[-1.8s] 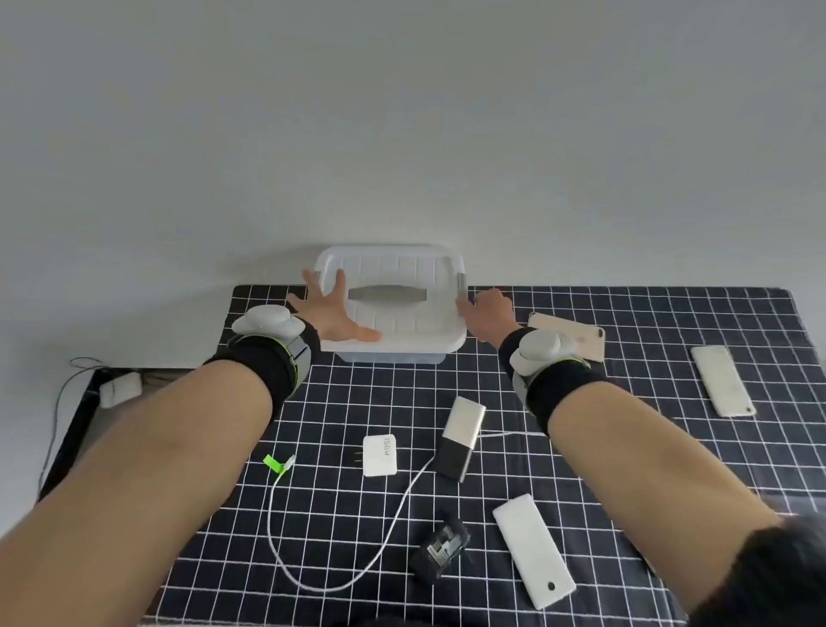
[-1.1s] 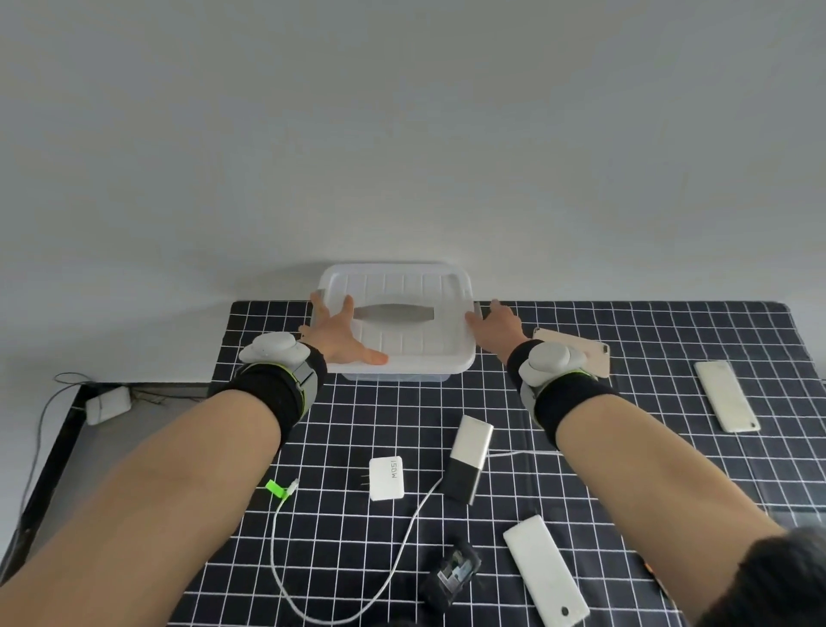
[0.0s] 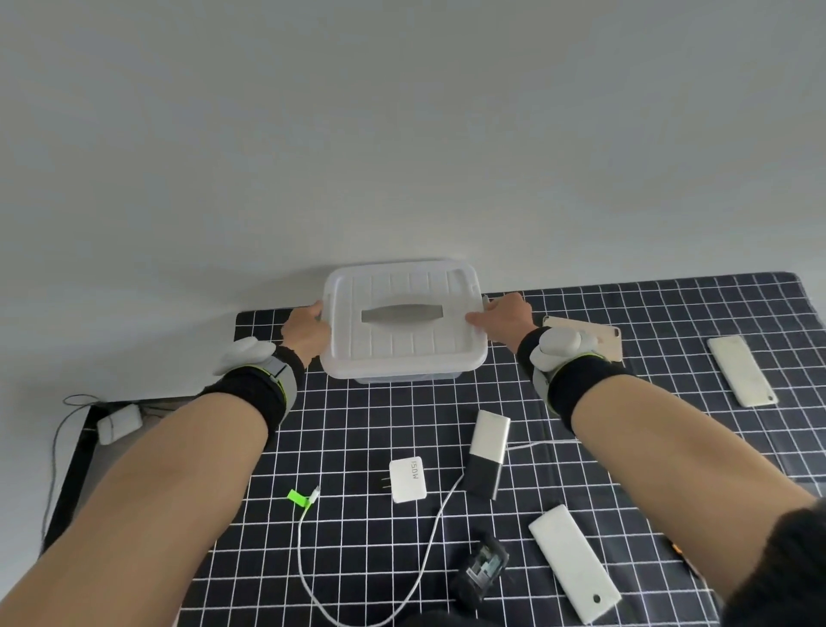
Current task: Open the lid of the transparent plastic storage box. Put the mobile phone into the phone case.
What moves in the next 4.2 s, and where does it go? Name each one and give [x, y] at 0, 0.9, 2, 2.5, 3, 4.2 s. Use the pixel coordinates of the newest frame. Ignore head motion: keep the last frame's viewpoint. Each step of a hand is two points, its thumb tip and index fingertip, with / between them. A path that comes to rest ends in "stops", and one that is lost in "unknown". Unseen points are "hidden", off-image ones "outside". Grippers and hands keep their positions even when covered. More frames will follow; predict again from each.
translucent white box lid with handle: [403, 317] [280, 340] hidden [284, 385] stops
left hand: [329, 325]/[337, 305] [197, 397]/[190, 393] unknown
right hand: [468, 317]/[482, 320] [360, 315]/[376, 303] [386, 318]/[382, 318] [437, 296]/[430, 299] [455, 305]/[447, 303] [621, 391]/[613, 394]

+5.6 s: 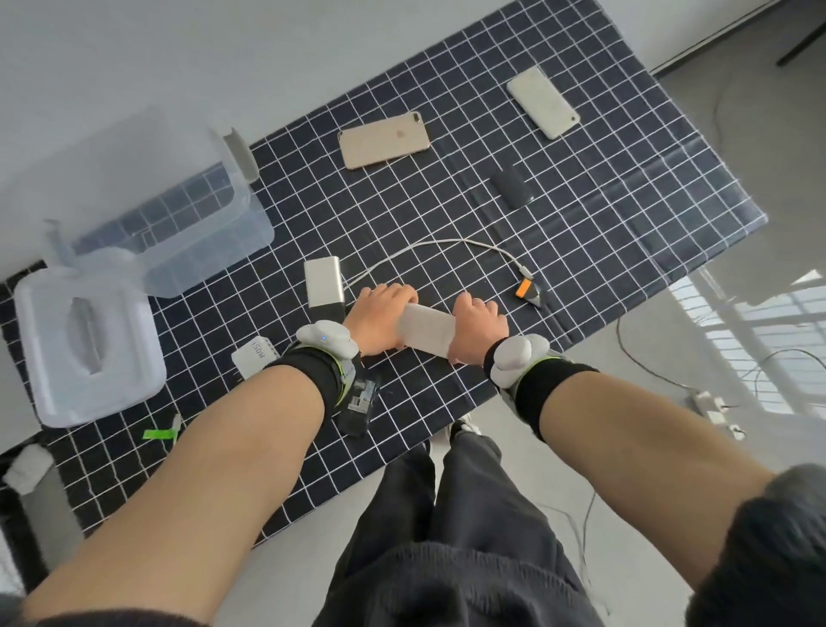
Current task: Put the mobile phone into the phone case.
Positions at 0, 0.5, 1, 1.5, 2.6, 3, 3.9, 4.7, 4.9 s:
large white smartphone: [427, 330] [413, 311] [422, 314] stops
rose gold smartphone: [383, 140] [383, 140] [383, 140] [383, 140] [385, 136] [397, 177] [399, 180] [403, 189] [403, 189]
left hand: [399, 343]/[410, 305] [390, 315]/[391, 307] [391, 347]/[392, 314] [379, 253]/[377, 238] [354, 146]/[352, 122] [366, 192]/[369, 185] [367, 239]/[371, 222] [394, 337]/[390, 287] [395, 335]/[391, 292]
right hand: [453, 353]/[461, 313] [452, 305]/[447, 304] [464, 323]/[451, 318] [457, 268]/[450, 259] [423, 130]/[410, 109] [437, 173]/[430, 168] [446, 210]/[435, 198] [459, 338]/[457, 294] [461, 332]/[457, 292]

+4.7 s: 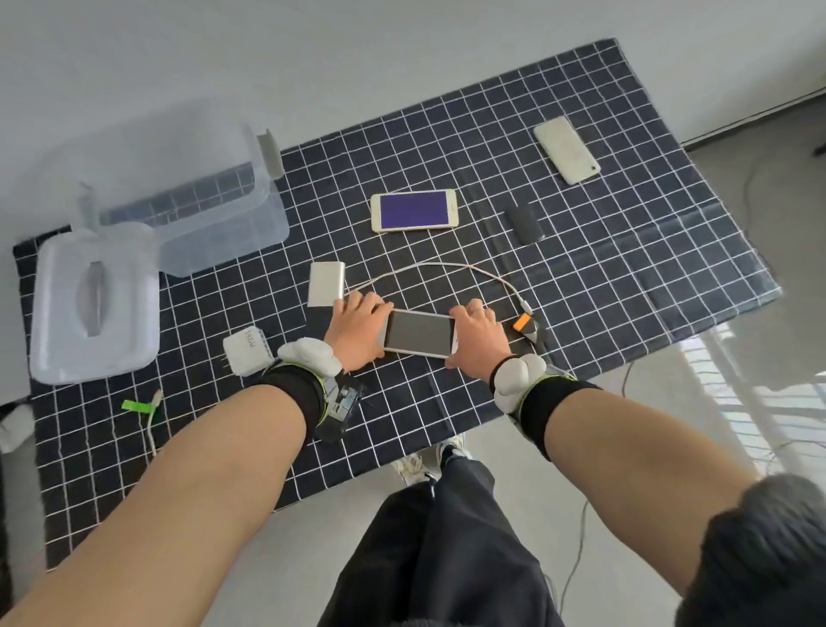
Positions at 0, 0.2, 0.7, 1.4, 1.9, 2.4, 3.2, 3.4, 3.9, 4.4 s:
large white smartphone: [418, 334] [418, 330] [420, 241] [416, 203] [411, 213] stops
small cream smartphone: [567, 150] [567, 150] [567, 150] [567, 150] [567, 150] [562, 143] [545, 168] [545, 172] [538, 176] [427, 190]
left hand: [385, 350]/[390, 300] [386, 347]/[389, 305] [391, 256]/[390, 213] [392, 223]/[387, 183] [414, 178]/[418, 136] [515, 143]/[533, 108] [521, 170]/[528, 155] [523, 179]/[532, 155] [523, 186]/[527, 151] [412, 203]/[409, 166]
right hand: [449, 362]/[455, 318] [451, 355]/[454, 316] [454, 262]/[454, 224] [450, 221]/[443, 183] [513, 192]/[523, 173] [563, 166]/[590, 147] [569, 179]/[574, 161] [566, 188]/[574, 161] [559, 186]/[563, 155] [456, 203]/[455, 174]

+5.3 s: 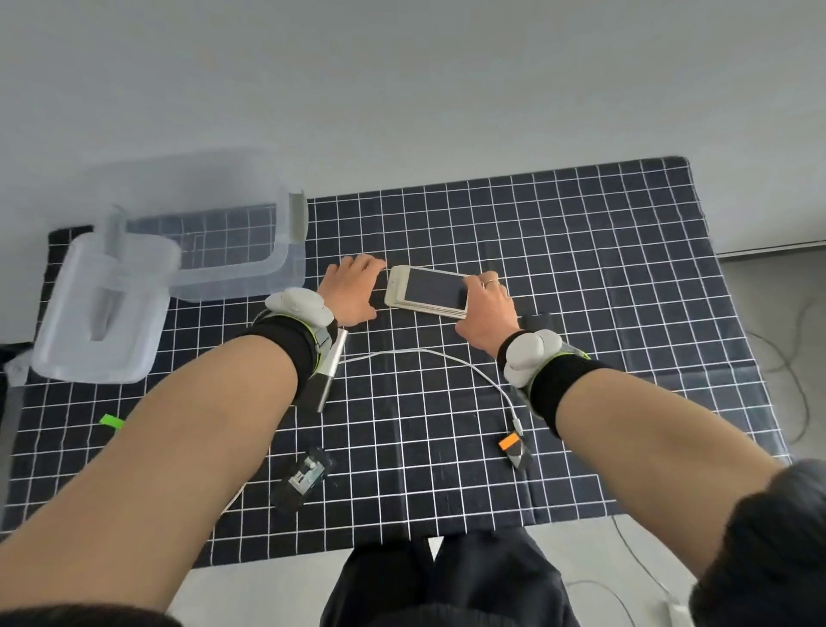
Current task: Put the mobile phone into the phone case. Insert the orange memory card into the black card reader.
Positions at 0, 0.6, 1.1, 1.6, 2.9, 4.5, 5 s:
orange and black battery: [515, 450] [515, 450] [515, 450] [504, 446] [333, 463] [354, 462] [359, 445]
left hand: [373, 310]/[383, 262] [331, 357]/[335, 317] [382, 384]/[383, 350] [402, 399]/[402, 366] [233, 485]/[241, 478] [277, 483]/[302, 450] [285, 511]/[283, 469]
right hand: [468, 323]/[469, 290] [443, 373]/[447, 342] [499, 404]/[523, 383] [510, 456]/[524, 423] [337, 479]/[327, 470] [360, 455]/[357, 464] [364, 420]/[369, 426]

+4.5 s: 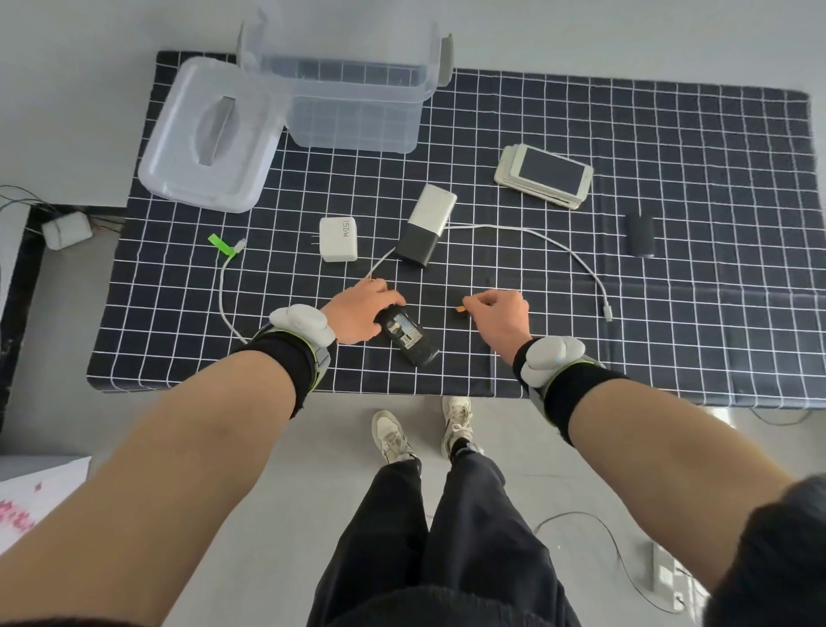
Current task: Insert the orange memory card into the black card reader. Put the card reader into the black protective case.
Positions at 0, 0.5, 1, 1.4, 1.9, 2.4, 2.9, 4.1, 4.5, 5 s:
orange and black battery: [463, 308] [469, 294] [438, 318] [398, 336] [399, 337] [399, 338] stops
black keypad phone: [408, 335] [409, 337] [407, 338] [394, 338] [393, 338] [379, 334] [399, 338] [411, 336] stops
black phone back cover: [640, 235] [640, 235] [640, 235] [640, 235] [640, 235] [640, 235] [640, 235] [640, 235] [638, 242] [579, 235]
left hand: [378, 322]/[403, 299] [384, 347]/[383, 313] [380, 349]/[380, 317] [380, 349]/[380, 318] [381, 349]/[380, 319] [372, 340]/[377, 321] [372, 334]/[378, 322] [528, 224]/[518, 235] [543, 214]/[536, 225] [485, 252]/[478, 262]
right hand: [467, 304]/[463, 311] [478, 271]/[475, 283] [442, 318]/[448, 311] [407, 329]/[408, 323] [406, 330]/[416, 331] [390, 336]/[392, 343] [413, 332]/[430, 327] [641, 243]/[647, 212] [646, 229]/[656, 225] [603, 224]/[596, 218]

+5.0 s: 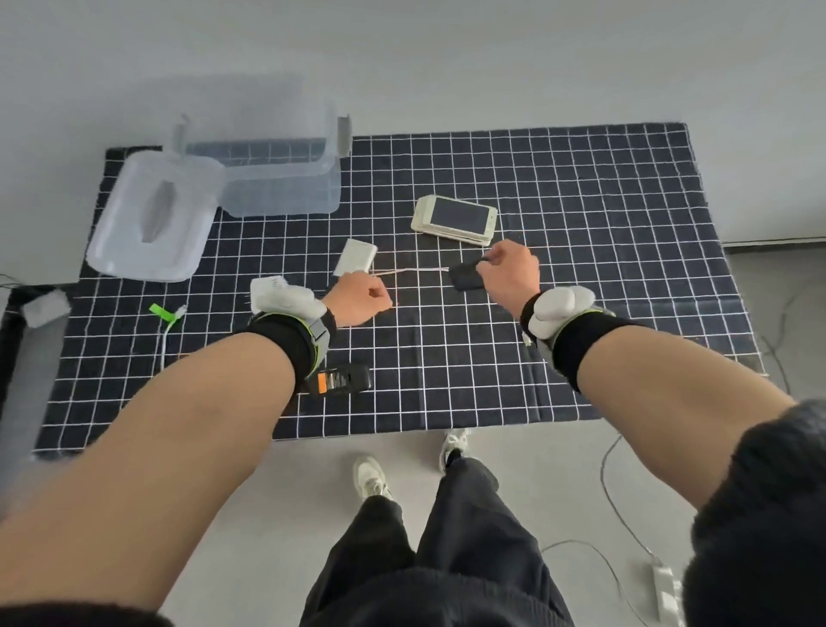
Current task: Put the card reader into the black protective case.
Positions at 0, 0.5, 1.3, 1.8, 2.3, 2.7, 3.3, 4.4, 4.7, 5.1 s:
black keypad phone: [338, 380] [338, 380] [333, 388] [327, 389] [330, 387] [343, 367] [366, 346] [460, 213] [464, 211] [459, 206]
black phone back cover: [467, 275] [318, 350] [332, 381] [326, 383] [328, 383] [341, 363] hidden hidden hidden hidden
left hand: [385, 299]/[381, 309] [297, 349]/[298, 351] [305, 383]/[297, 391] [309, 387]/[301, 391] [305, 385]/[302, 390] [317, 361]/[312, 372] [326, 352]/[331, 349] [433, 197]/[432, 209] [415, 195]/[418, 209] [350, 246]/[347, 251]
right hand: [485, 263]/[481, 258] [339, 336]/[337, 337] [356, 385]/[358, 371] [331, 380]/[362, 365] [338, 380]/[362, 374] [362, 358]/[370, 350] [402, 344]/[399, 333] [490, 215]/[490, 206] [490, 214]/[493, 201] [450, 221]/[450, 207]

